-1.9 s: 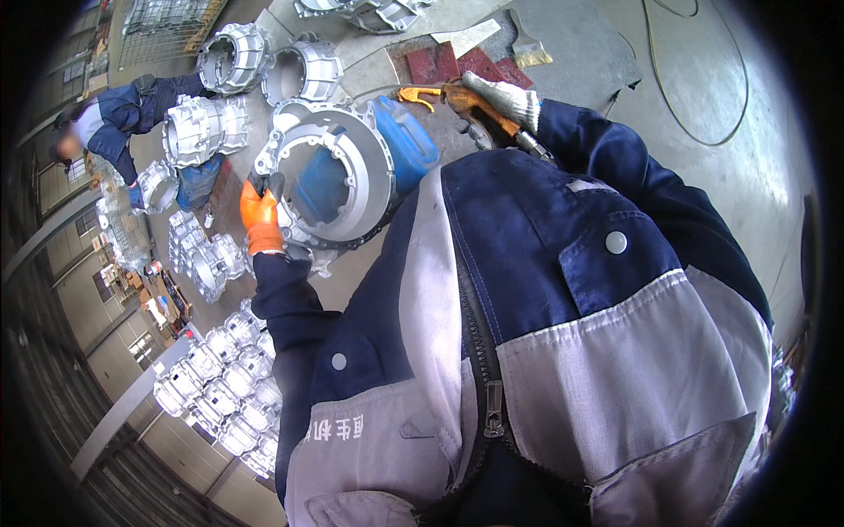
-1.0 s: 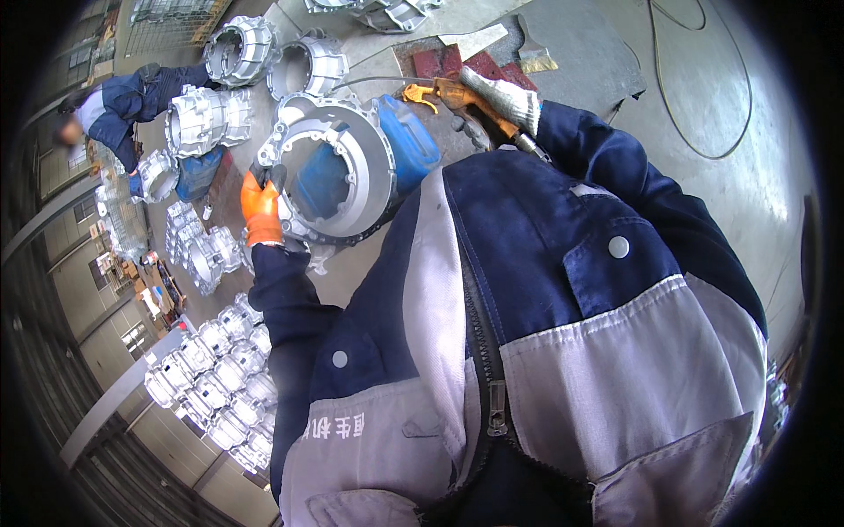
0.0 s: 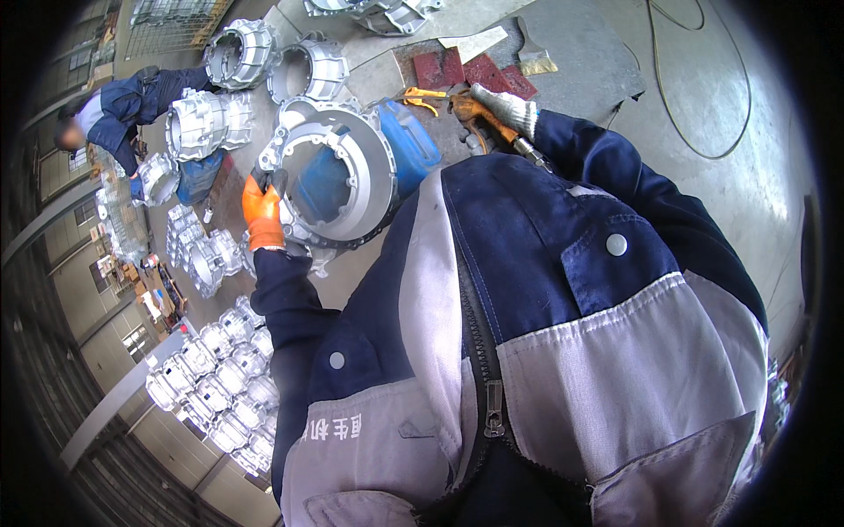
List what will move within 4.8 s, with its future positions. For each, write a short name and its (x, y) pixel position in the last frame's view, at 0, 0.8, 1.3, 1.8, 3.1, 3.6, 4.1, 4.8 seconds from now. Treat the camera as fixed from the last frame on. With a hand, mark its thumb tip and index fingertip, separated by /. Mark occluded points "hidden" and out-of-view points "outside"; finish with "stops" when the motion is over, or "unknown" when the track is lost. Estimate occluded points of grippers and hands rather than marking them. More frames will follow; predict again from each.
orange air blow gun with long nozzle: (475, 112) (476, 112) (479, 112) (476, 112) (480, 110) (472, 110) (483, 124) (480, 129)
right hand: (472, 88)/(466, 110) (474, 87)/(464, 113) (478, 84)/(465, 110) (474, 85)/(463, 113) (477, 83)/(467, 109) (469, 85)/(462, 109) (476, 94)/(469, 122) (468, 102)/(466, 128)

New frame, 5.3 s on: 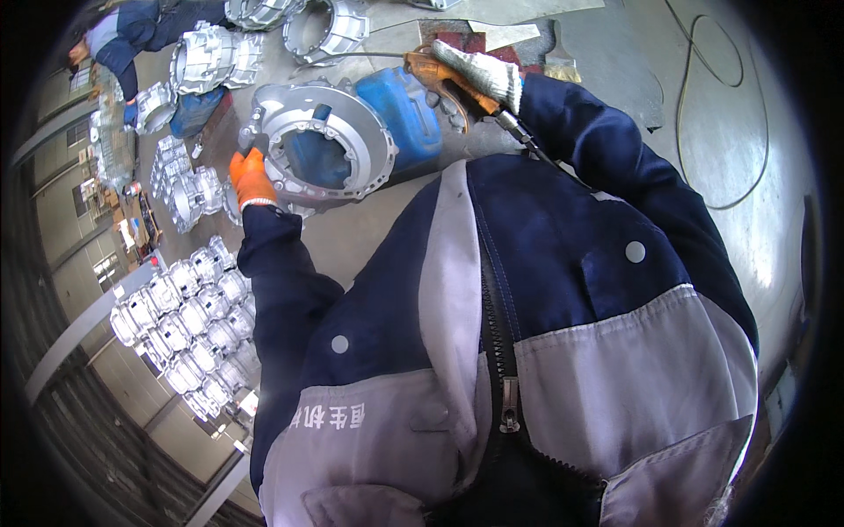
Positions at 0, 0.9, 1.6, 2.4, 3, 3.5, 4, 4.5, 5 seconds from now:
orange air blow gun with long nozzle: (438, 74) (522, 150) (518, 155) (500, 139) (513, 159) (508, 160) stops
left hand: (262, 141)/(256, 144) (254, 143)/(250, 148) (250, 140)/(249, 138) (247, 140)/(242, 142) (248, 143)/(249, 143) (247, 141)/(247, 140) (246, 147)/(247, 145) (249, 141)/(247, 142) (250, 140)/(250, 140)
right hand: (438, 49)/(423, 81) (524, 130)/(510, 148) (520, 143)/(502, 153) (505, 124)/(481, 134) (518, 139)/(501, 158) (506, 138)/(495, 160) (508, 152)/(490, 154) stops

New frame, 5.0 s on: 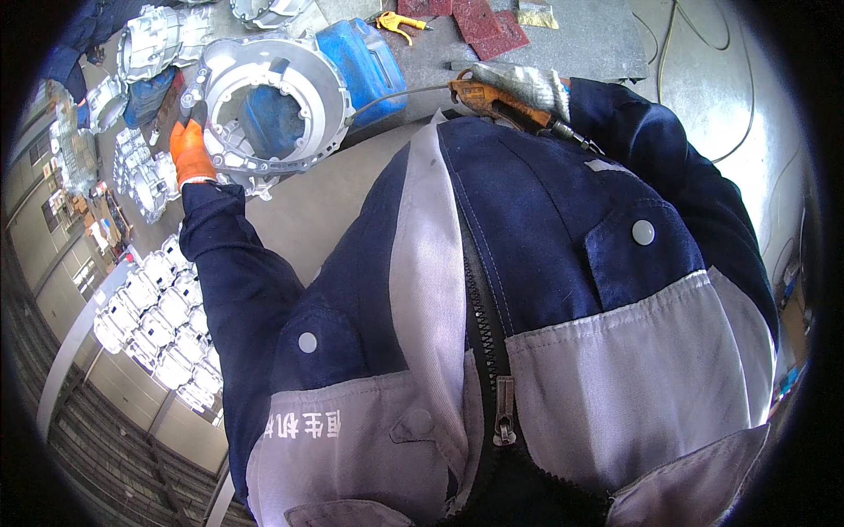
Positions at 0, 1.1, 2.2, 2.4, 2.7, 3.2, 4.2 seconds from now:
orange air blow gun with long nozzle: (480, 97) (476, 100) (471, 80) (470, 79) (471, 79) (469, 79) (440, 35)
right hand: (488, 86)/(468, 89) (484, 88)/(463, 95) (472, 53)/(458, 77) (469, 54)/(458, 77) (471, 55)/(456, 74) (469, 52)/(456, 76) (443, 7)/(431, 40)

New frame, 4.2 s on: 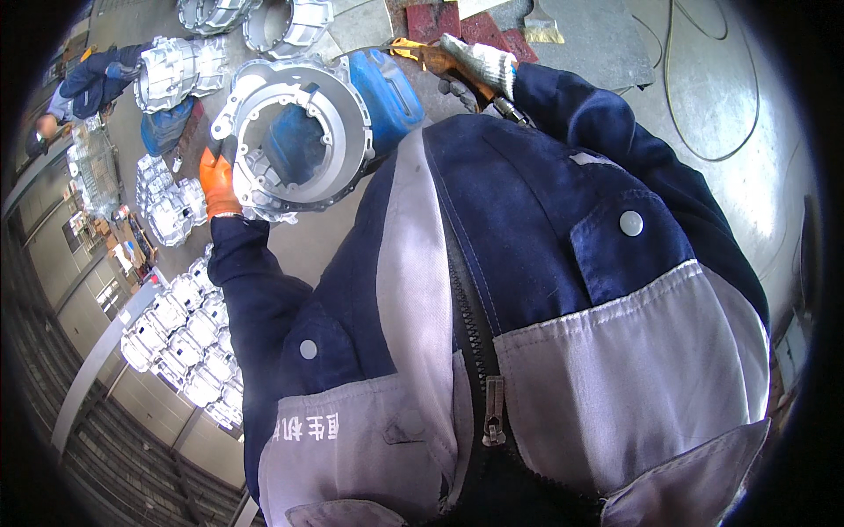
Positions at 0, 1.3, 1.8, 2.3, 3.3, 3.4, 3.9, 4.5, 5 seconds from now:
orange air blow gun with long nozzle: (443, 63) (474, 96) (498, 108) (487, 122) (496, 79) (541, 91) (375, 58) (302, 157) (251, 187)
silver cast aluminum bell housing: (293, 138) (290, 134) (292, 133) (287, 141) (248, 180) (255, 183) (230, 194) (173, 306) (163, 276)
left hand: (230, 142)/(228, 130) (229, 141)/(228, 131) (227, 142)/(227, 139) (228, 140)/(225, 135) (252, 172)/(248, 163) (274, 178)/(271, 170) (266, 159)/(273, 151) (225, 265)/(232, 252) (193, 273)/(194, 261)
right hand: (443, 37)/(436, 69) (467, 74)/(461, 91) (495, 89)/(480, 100) (482, 104)/(468, 118) (490, 33)/(470, 57) (531, 37)/(505, 59) (359, 30)/(363, 42) (278, 140)/(308, 153) (233, 177)/(259, 181)

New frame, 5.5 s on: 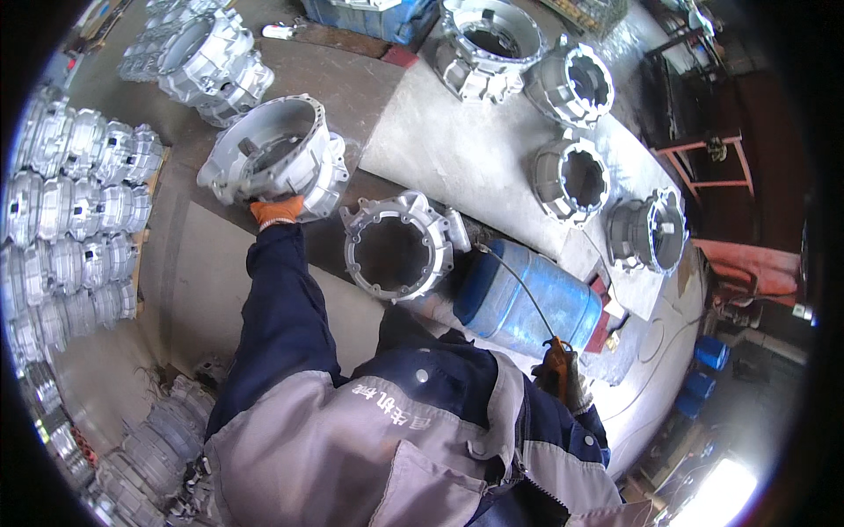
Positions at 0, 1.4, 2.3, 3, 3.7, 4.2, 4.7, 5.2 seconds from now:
orange air blow gun with long nozzle: (557, 361) (586, 434) (574, 473) (594, 452) (665, 390) (664, 402) (664, 397) (639, 357)
silver cast aluminum bell housing: (268, 152) (284, 158) stops
silver cast aluminum bell housing: (663, 232) (663, 232) (661, 240) (648, 249) (602, 307) (569, 296) (561, 318) (557, 318)
left hand: (289, 182)/(272, 178) (441, 296)/(443, 291) (649, 272)/(662, 253) (639, 277)/(636, 268) (582, 348)/(581, 342) (588, 333)/(578, 313) (555, 366)/(549, 356) (551, 364)/(549, 350)
right hand: (568, 349)/(548, 353) (601, 438)/(580, 426) (582, 481)/(573, 469) (603, 458)/(591, 446) (671, 391)/(657, 387) (675, 400)/(661, 391) (672, 395)/(660, 388) (643, 369)/(627, 358)

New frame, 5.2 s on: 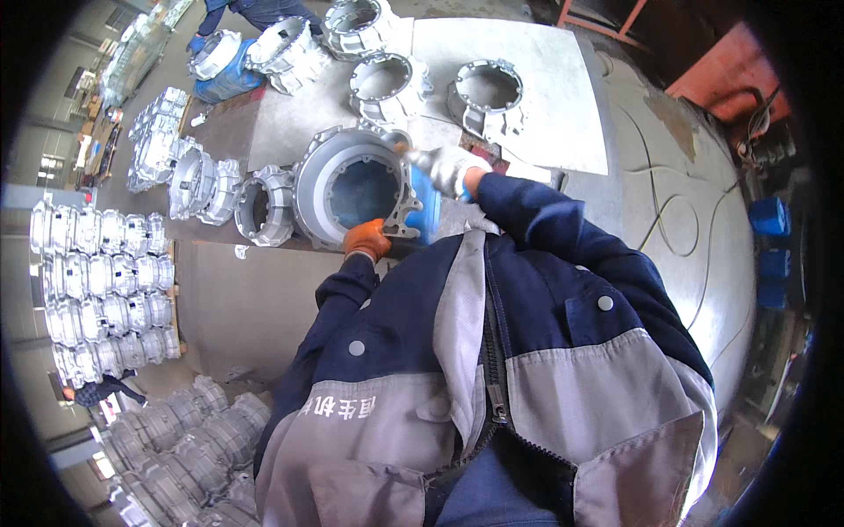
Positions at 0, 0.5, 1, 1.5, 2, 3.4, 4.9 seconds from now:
orange air blow gun with long nozzle: (409, 154) (542, 229) (527, 240) (503, 234) (501, 232) (524, 223) (514, 247)
silver cast aluminum bell housing: (356, 187) (382, 184) (390, 188) (389, 188) (390, 188) (396, 190) (414, 196)
left hand: (384, 239)/(380, 226) (375, 235)/(378, 226) (367, 248)/(368, 239) (365, 251)/(366, 243) (366, 248)/(367, 243) (367, 247)/(363, 240) (388, 234)/(379, 227)
right hand: (403, 159)/(424, 173) (557, 210)/(526, 220) (540, 224)/(517, 238) (515, 218)/(496, 228) (511, 217)/(493, 228) (539, 207)/(515, 212) (522, 231)/(506, 242)

